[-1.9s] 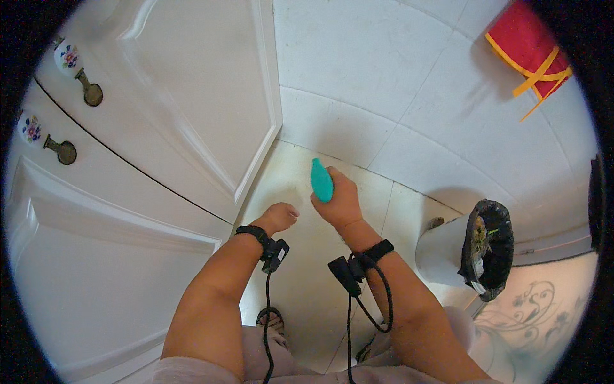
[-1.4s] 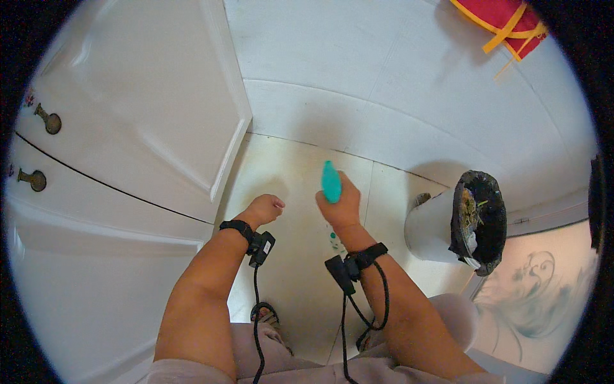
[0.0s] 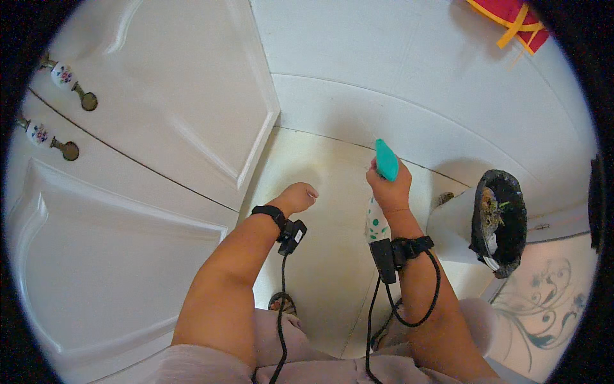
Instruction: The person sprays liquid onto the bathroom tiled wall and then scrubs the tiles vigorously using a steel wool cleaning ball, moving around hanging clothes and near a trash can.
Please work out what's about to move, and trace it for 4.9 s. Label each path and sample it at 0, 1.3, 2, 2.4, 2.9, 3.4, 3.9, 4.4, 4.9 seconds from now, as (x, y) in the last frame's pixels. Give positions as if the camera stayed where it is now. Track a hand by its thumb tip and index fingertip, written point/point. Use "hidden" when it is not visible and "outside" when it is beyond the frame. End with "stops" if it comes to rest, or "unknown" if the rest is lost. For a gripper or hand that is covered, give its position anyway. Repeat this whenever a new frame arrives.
white dotted spray bottle with teal trigger: (381, 197) (349, 169) (433, 98) (462, 101) hidden hidden hidden hidden hidden
left hand: (311, 201)/(315, 199) (295, 197)/(295, 194) (399, 191)/(368, 81) (428, 182)/(404, 65) unknown
right hand: (372, 172)/(374, 161) (341, 166)/(333, 128) (420, 73)/(426, 43) (467, 74)/(479, 8) (416, 42)/(412, 24) (428, 49)/(414, 37) (421, 47)/(408, 42) (436, 51)/(423, 45) (402, 58)/(389, 52)

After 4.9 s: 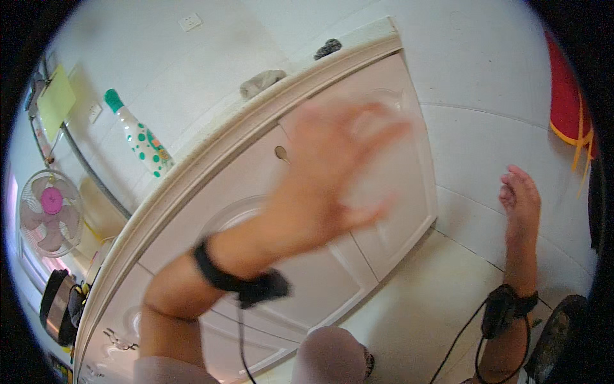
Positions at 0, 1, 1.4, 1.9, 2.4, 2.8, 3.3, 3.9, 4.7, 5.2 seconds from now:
steel wool scrubber: (328, 49) (328, 49) (328, 49) (313, 59) outside hidden hidden hidden hidden hidden
left hand: (410, 214)/(435, 152) (503, 254)/(501, 224) (499, 225)/(489, 189) (332, 64)/(334, 56) unknown
right hand: (504, 173)/(500, 168) (511, 234)/(509, 229) (502, 202)/(499, 198) outside unknown

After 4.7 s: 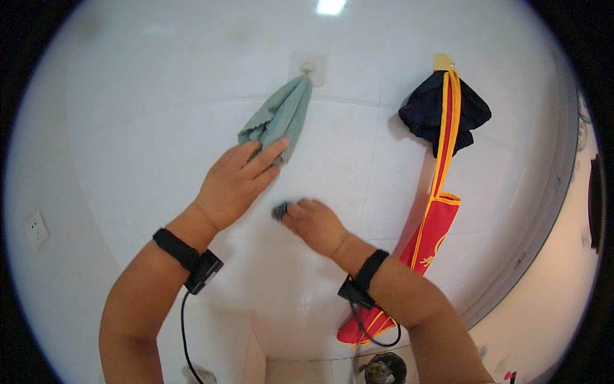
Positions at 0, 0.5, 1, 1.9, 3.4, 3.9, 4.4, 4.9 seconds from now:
steel wool scrubber: (282, 211) (307, 202) (254, 122) (284, 67) (243, 195) (325, 240) (327, 224) (329, 240)
green towel: (278, 120) (296, 146) stops
left hand: (263, 179)/(273, 172) (232, 183)/(244, 155) (214, 197)/(209, 148) (220, 198)/(211, 153) (190, 203)/(202, 180) (227, 243)/(228, 213) (279, 208)/(268, 171) (270, 218)/(267, 180)
right hand: (297, 222)/(295, 220) (318, 214)/(319, 213) (265, 136)/(263, 129) (291, 77)/(293, 74) (254, 204)/(251, 197) (331, 250)/(332, 245) (333, 235)/(334, 231) (327, 244)/(328, 244)

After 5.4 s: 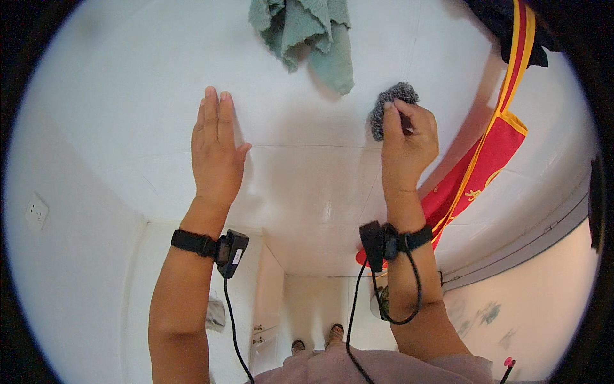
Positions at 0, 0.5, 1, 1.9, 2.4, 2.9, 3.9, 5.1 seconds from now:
steel wool scrubber: (393, 108) (355, 103) (351, 73) (355, 41) (356, 45) (347, 141) (390, 166) (383, 70)
green towel: (305, 34) (305, 34) (305, 34) (305, 34) outside (242, 50) stops
red apron with yellow trim: (470, 178) (470, 178) (470, 178) (470, 178) (470, 178) (470, 178) (476, 165) (484, 172)
left hand: (242, 145)/(227, 93) (240, 142)/(228, 91) (232, 139)/(214, 89) (291, 128)/(317, 75) (266, 102)/(279, 54) (341, 166)/(347, 133) (382, 175)/(392, 173) (371, 78)/(383, 73)
right hand: (382, 119)/(386, 112) (347, 115)/(348, 111) (348, 89)/(348, 91) (360, 65)/(356, 45) (348, 76)/(348, 57) (345, 163)/(343, 138) (425, 197)/(441, 177) (469, 185)/(473, 181)

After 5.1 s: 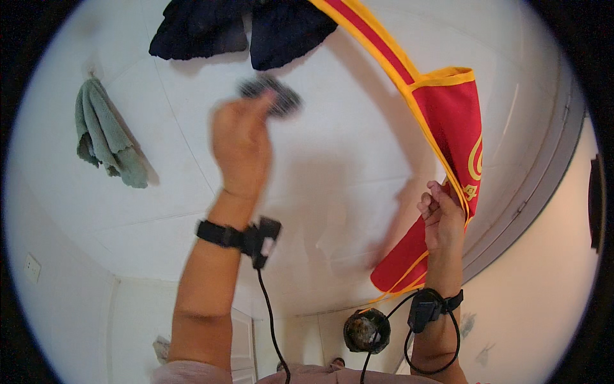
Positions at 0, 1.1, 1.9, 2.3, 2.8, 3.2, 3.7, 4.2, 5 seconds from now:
steel wool scrubber: (272, 97) (296, 168) (243, 179) (240, 118) (156, 89) (215, 136) (305, 188) (344, 199) (185, 225)
red apron with yellow trim: (449, 158) (441, 151) (441, 145) (444, 145) (440, 138) (450, 148) (460, 149) (458, 141) (457, 159)
left hand: (262, 114)/(272, 100) (279, 181)/(293, 167) (231, 195)/(240, 177) (234, 142)/(244, 118) (159, 110)/(155, 93) (171, 137)/(171, 121) (301, 174)/(306, 166) (316, 221)/(326, 211) (214, 238)/(209, 225)
right hand: (438, 186)/(439, 178) (428, 198)/(431, 180) (424, 200)/(427, 180) (424, 202)/(425, 182) (428, 207)/(429, 187) (428, 205)/(430, 185) (443, 196)/(443, 179) (442, 203)/(443, 186) (434, 201)/(436, 185)

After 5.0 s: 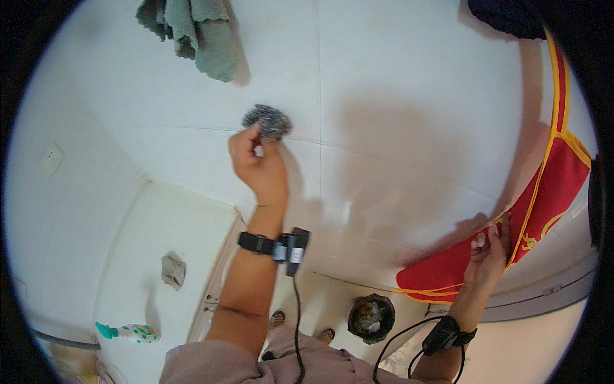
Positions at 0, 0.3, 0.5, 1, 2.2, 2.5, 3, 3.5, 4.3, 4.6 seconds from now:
steel wool scrubber: (267, 123) (345, 173) (237, 159) (269, 139) (343, 120) (264, 90) (372, 147) (390, 209) (399, 232) (423, 206)
red apron with yellow trim: (535, 211) (536, 206) (534, 198) (538, 204) (523, 238) (524, 230) (533, 204) (525, 216) (510, 229) (509, 237)
left hand: (291, 147)/(293, 133) (318, 177)/(326, 164) (250, 177)/(250, 167) (278, 163)/(282, 153) (297, 112)/(309, 101) (259, 102)/(263, 84) (360, 154)/(371, 148) (383, 213)/(390, 209) (400, 234)/(405, 231) (414, 211)/(419, 208)
right hand: (496, 228)/(504, 215) (496, 227)/(502, 214) (490, 219)/(502, 206) (477, 202)/(501, 193) (460, 246)/(471, 240) (460, 249)/(470, 244) (470, 249)/(483, 239) (477, 253)/(491, 240) (477, 258)/(485, 247) (480, 259)/(491, 246)

